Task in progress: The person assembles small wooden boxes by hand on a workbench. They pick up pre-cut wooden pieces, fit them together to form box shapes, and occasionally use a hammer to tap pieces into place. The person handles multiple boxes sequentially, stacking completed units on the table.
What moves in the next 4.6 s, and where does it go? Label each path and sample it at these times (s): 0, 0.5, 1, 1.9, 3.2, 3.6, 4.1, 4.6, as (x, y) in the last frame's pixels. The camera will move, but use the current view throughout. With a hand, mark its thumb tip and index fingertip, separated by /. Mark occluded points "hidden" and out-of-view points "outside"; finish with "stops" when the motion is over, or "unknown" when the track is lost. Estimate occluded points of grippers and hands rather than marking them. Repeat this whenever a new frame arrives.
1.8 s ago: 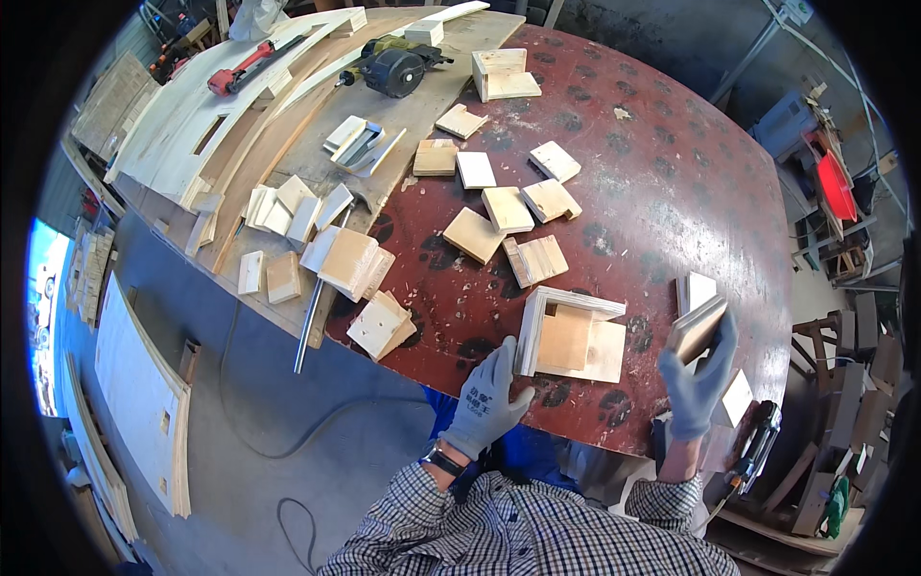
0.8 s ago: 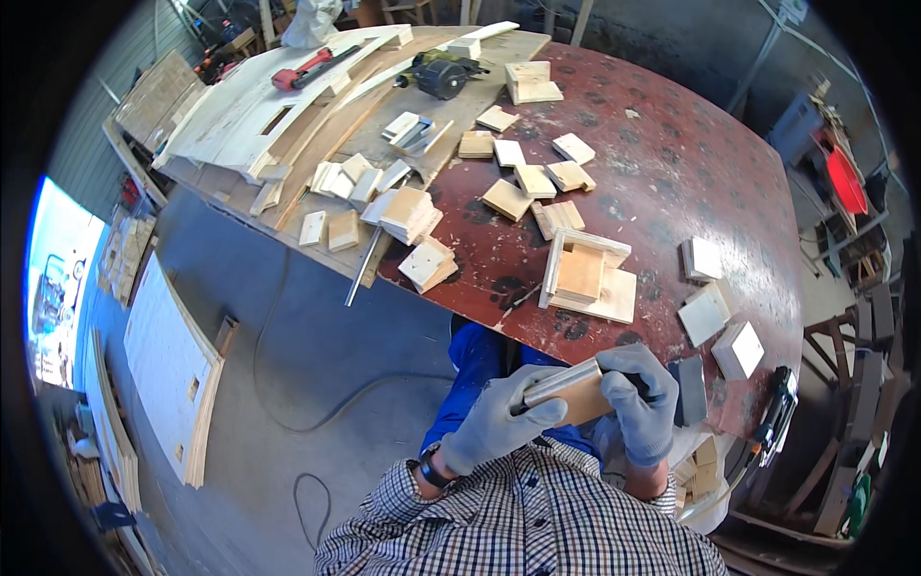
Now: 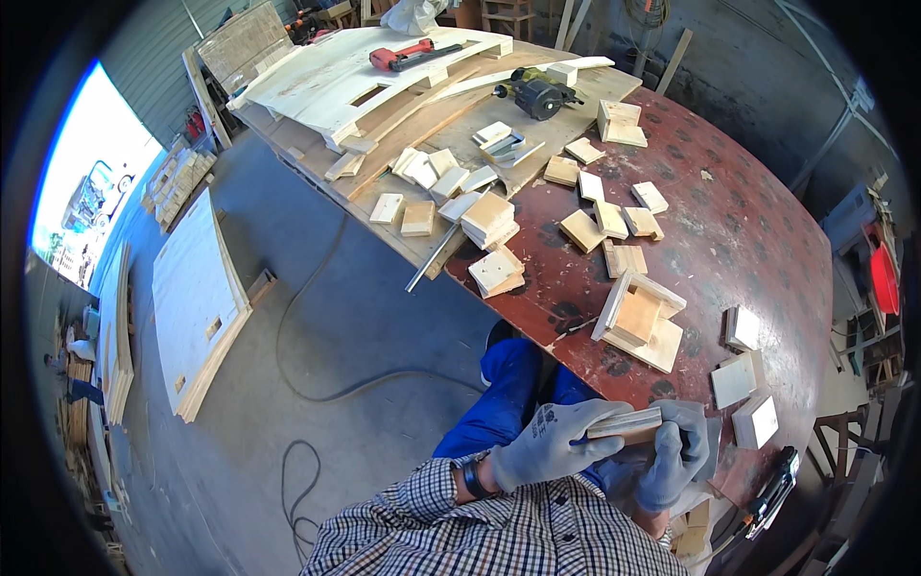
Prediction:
layered square plywood block: (625, 426) (640, 432) (595, 426) (598, 431) (634, 420) (637, 422) (643, 405) (658, 394)
steel claw hammer: (436, 251) (436, 251) (436, 251) (436, 251) (438, 214) (438, 196) (406, 141) (684, 418)
left hand: (620, 445)/(626, 403) (616, 442)/(618, 390) (596, 440)/(593, 386) (602, 437)/(601, 408) (412, 246)/(405, 248) (401, 221)/(390, 229) (380, 239)/(398, 262) (580, 441)/(572, 439)
right hand: (665, 427)/(662, 420) (679, 422)/(671, 418) (631, 424)/(635, 408) (642, 438)/(642, 411) (660, 413)/(660, 410) (662, 415)/(661, 411) (669, 398)/(669, 393) (704, 426)/(701, 385)

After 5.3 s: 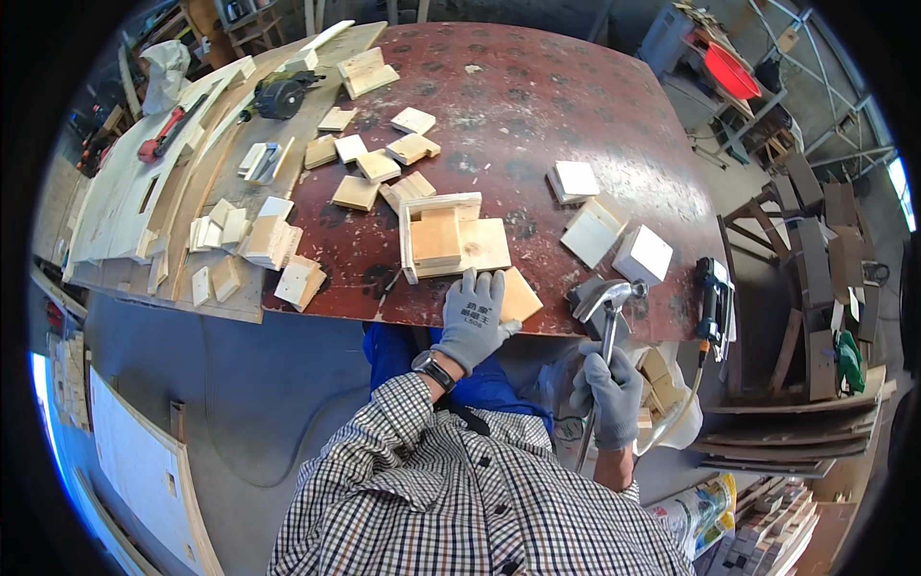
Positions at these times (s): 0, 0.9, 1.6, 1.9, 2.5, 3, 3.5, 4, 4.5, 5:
layered square plywood block: (514, 297) (481, 352) (447, 363) (443, 373) (441, 362) (439, 361) (425, 362) (419, 378) (416, 379) (389, 398)
steel claw hammer: (606, 353) (541, 349) (549, 349) (529, 348) (522, 350) (524, 352) (511, 363) (523, 378) stops
left hand: (515, 325)/(497, 272) (476, 396)/(471, 333) (418, 345)/(439, 321) (414, 328)/(431, 325) (406, 316)/(430, 320) (408, 318)/(424, 319) (397, 319)/(411, 320) (406, 330)/(412, 336) (449, 378)/(432, 360) (422, 405)/(421, 375)
right hand: (593, 354)/(584, 347) (536, 365)/(528, 353) (544, 359)/(532, 348) (529, 359)/(515, 353) (524, 362)/(511, 354) (526, 363)/(512, 356) (512, 381)/(507, 369) (524, 393)/(534, 387) (566, 423)/(538, 383) (571, 408)/(526, 375)

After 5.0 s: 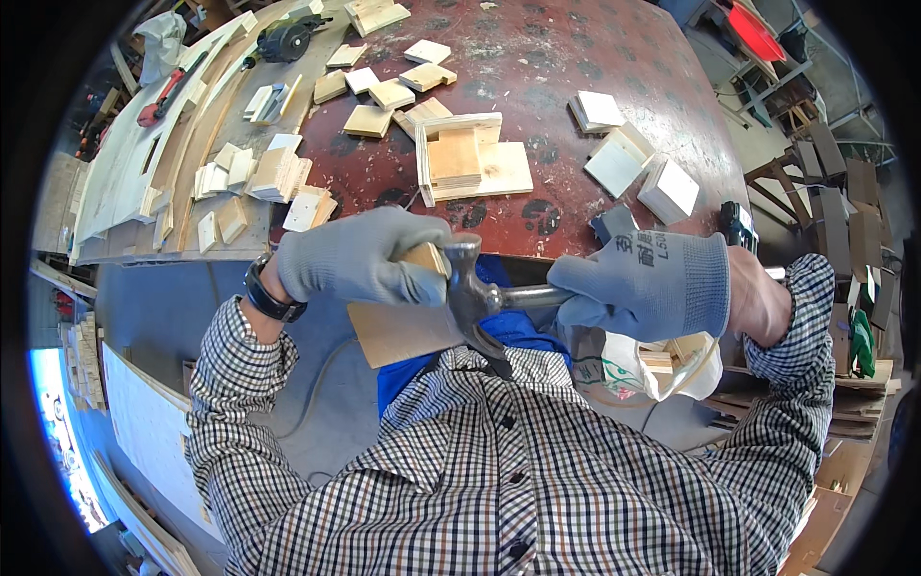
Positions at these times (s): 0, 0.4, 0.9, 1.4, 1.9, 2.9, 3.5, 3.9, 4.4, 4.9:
layered square plywood block: (404, 307) (339, 303) (400, 276) (339, 276) (308, 304) (366, 231) (380, 207) stops
steel claw hammer: (554, 297) (596, 265) (626, 267) (616, 212) (591, 163) stops
stepped square plywood block: (453, 157) (453, 157) (453, 157) (453, 157) (453, 157) (453, 157) (456, 157) (470, 152) (467, 150) (488, 180)
left hand: (442, 321)/(441, 292) (374, 287)/(376, 258) (381, 232)/(389, 200) (317, 289)/(311, 265) (320, 341)/(306, 318) (367, 281)/(377, 275) (368, 236)/(380, 223) (368, 237)/(378, 219) (369, 237)/(382, 224) (365, 236)/(375, 213)
right hand: (606, 330)/(558, 290) (604, 275)/(609, 266) (616, 275)/(612, 249) (607, 175)/(610, 154) (564, 114)/(562, 111) (507, 134)/(517, 135) (470, 189)/(474, 143) (476, 185)/(489, 144) (479, 182)/(494, 146) (492, 225)/(511, 179)

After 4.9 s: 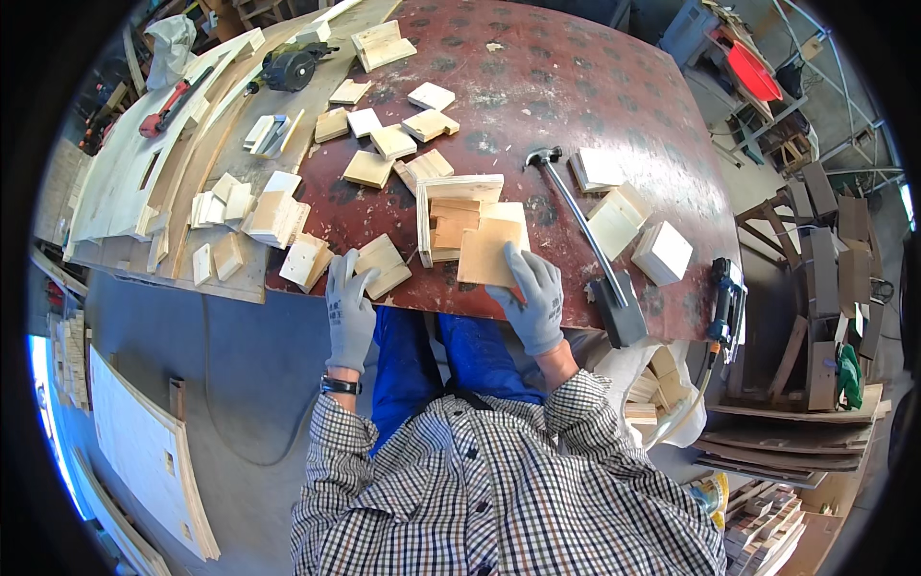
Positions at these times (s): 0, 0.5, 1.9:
stepped square plywood block: (489, 252) (403, 300) (422, 316)
left hand: (363, 289)/(373, 267) (391, 313)/(396, 300) (407, 329)/(413, 316)
right hand: (489, 289)/(510, 246) (469, 264)/(489, 202) (465, 272)/(475, 201)

